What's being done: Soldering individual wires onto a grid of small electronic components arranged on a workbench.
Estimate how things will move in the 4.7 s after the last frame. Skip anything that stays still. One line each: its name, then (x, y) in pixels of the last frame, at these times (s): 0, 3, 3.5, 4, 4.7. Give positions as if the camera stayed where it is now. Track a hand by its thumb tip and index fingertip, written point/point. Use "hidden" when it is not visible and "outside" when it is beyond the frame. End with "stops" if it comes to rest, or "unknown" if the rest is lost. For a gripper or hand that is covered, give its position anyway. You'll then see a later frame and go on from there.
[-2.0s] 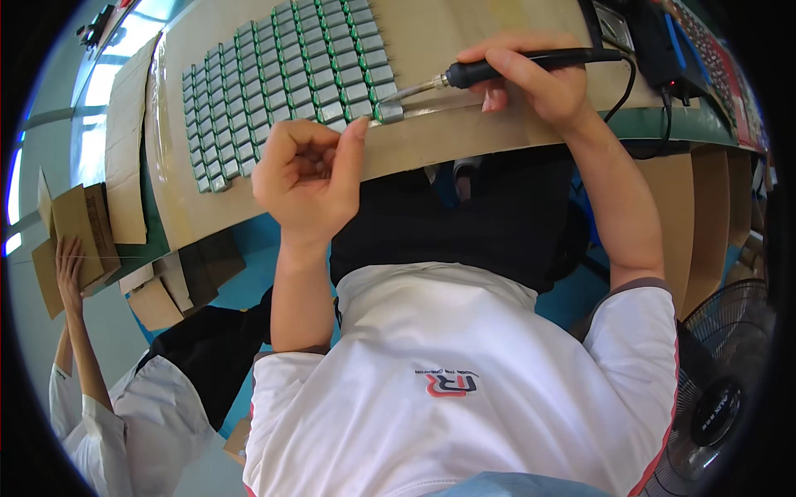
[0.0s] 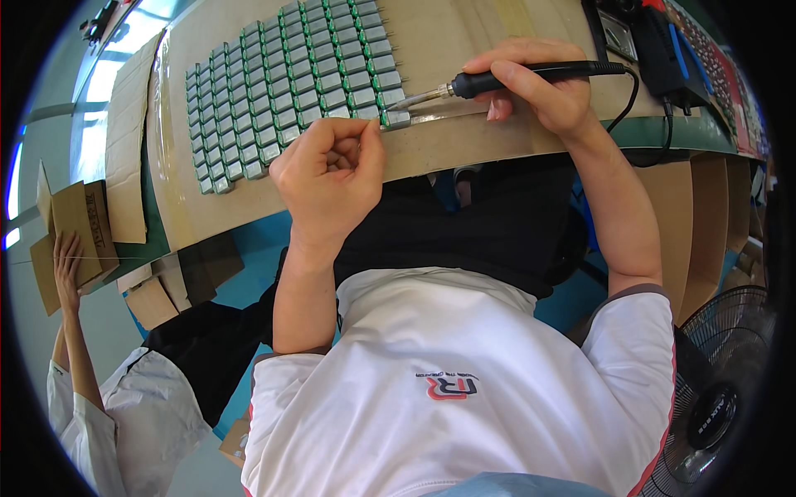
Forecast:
black-handled soldering iron: hidden hidden (499, 84) (638, 63) (643, 33)
left hand: (372, 124)/(363, 134) (380, 131)/(373, 142) (378, 137)/(370, 149) (387, 153)/(375, 171) (413, 169)/(390, 174)

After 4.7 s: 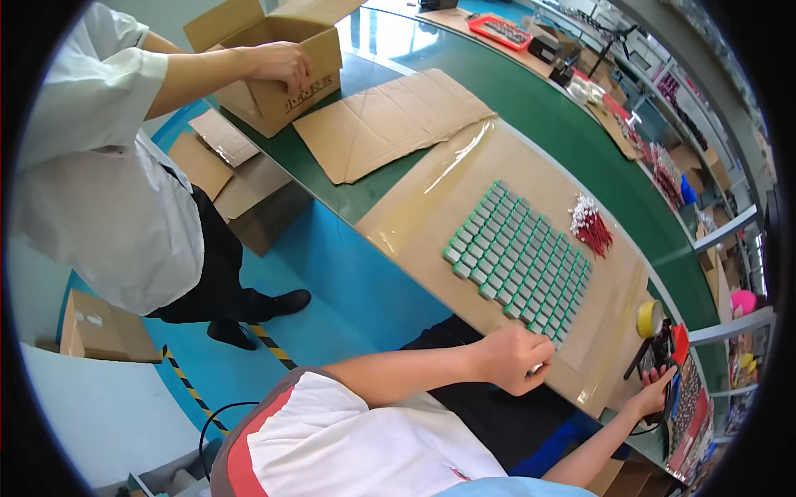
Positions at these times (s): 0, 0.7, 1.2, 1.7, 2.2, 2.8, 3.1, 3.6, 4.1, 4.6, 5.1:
black-handled soldering iron: (659, 370) (655, 379) (654, 377) (653, 376) (643, 365) (666, 378) (654, 344) (657, 371) stops
thin solder wire: (341, 217) (366, 142) (298, 117) (242, 101) hidden hidden hidden hidden hidden hidden hidden
left hand: (543, 366)/(541, 361) (444, 290)/(427, 294) (241, 164)/(259, 159) (272, 111)/(275, 113) (283, 142)/(285, 141) (309, 150)/(304, 146) (311, 138)/(310, 147) (265, 105)/(277, 114) (268, 200)/(283, 209) (438, 263)/(440, 249) (454, 283)/(455, 272)
right hand: (675, 367)/(672, 367) (661, 384)/(664, 374) (661, 384)/(665, 372) (659, 382)/(662, 370) (646, 364)/(646, 356) (660, 367)/(658, 361) (660, 348)/(657, 340) (641, 363)/(642, 352) (494, 380)/(491, 369) (486, 350)/(481, 343) (487, 346)/(480, 344)

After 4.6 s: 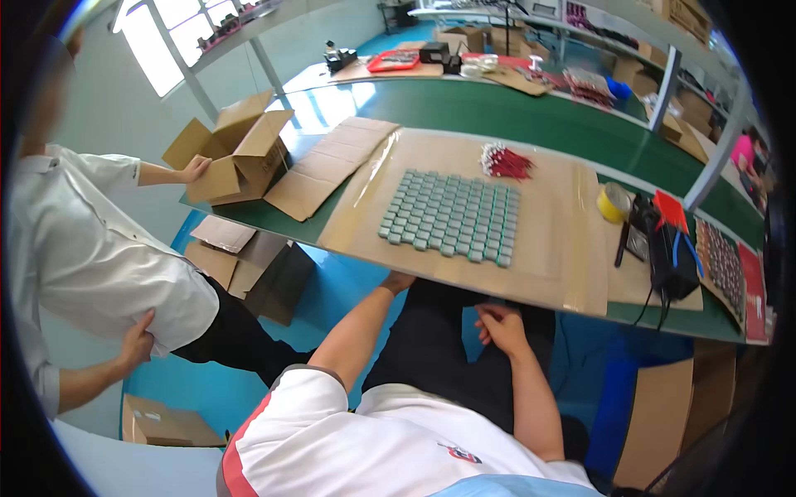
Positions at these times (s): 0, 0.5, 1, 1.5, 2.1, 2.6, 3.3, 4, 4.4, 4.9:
left hand: (418, 266)/(417, 255) (438, 275)/(437, 268) (457, 272)/(456, 269) (488, 284)/(487, 268) (502, 294)/(503, 292) (491, 306)/(493, 308) (494, 298)/(494, 294) (493, 297)/(495, 300) (494, 312)/(487, 321) (487, 307)/(484, 311)
right hand: (477, 311)/(473, 309) (478, 308)/(474, 311) (495, 308)/(490, 309) (499, 314)/(496, 312) (494, 310)/(493, 306) (477, 316)/(476, 314) (483, 321)/(480, 320) (499, 313)/(497, 313) (494, 312)/(496, 306) (485, 307)/(489, 297)

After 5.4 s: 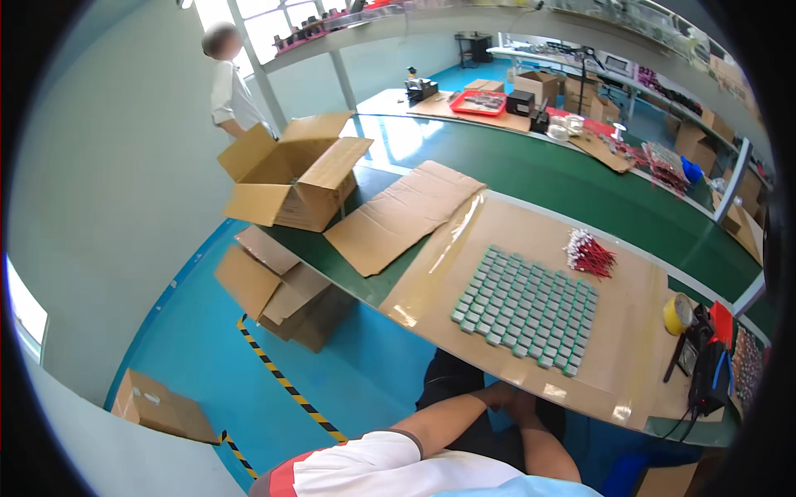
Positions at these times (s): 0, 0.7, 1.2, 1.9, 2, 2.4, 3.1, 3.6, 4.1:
left hand: (515, 389)/(516, 378) (514, 382)/(515, 375) (554, 364)/(556, 354) (594, 315)/(597, 301) (596, 317)/(600, 302) (608, 309)/(613, 293) (570, 381)/(578, 369) (542, 487)/(554, 483) (493, 492)/(500, 480)
right hand: (495, 389)/(507, 372) (443, 430)/(430, 397) (445, 399)/(426, 389) (489, 408)/(487, 381) (488, 409)/(489, 381) (485, 407)/(487, 379) (484, 409)/(492, 385) (521, 405)/(535, 398) (510, 412)/(512, 404)

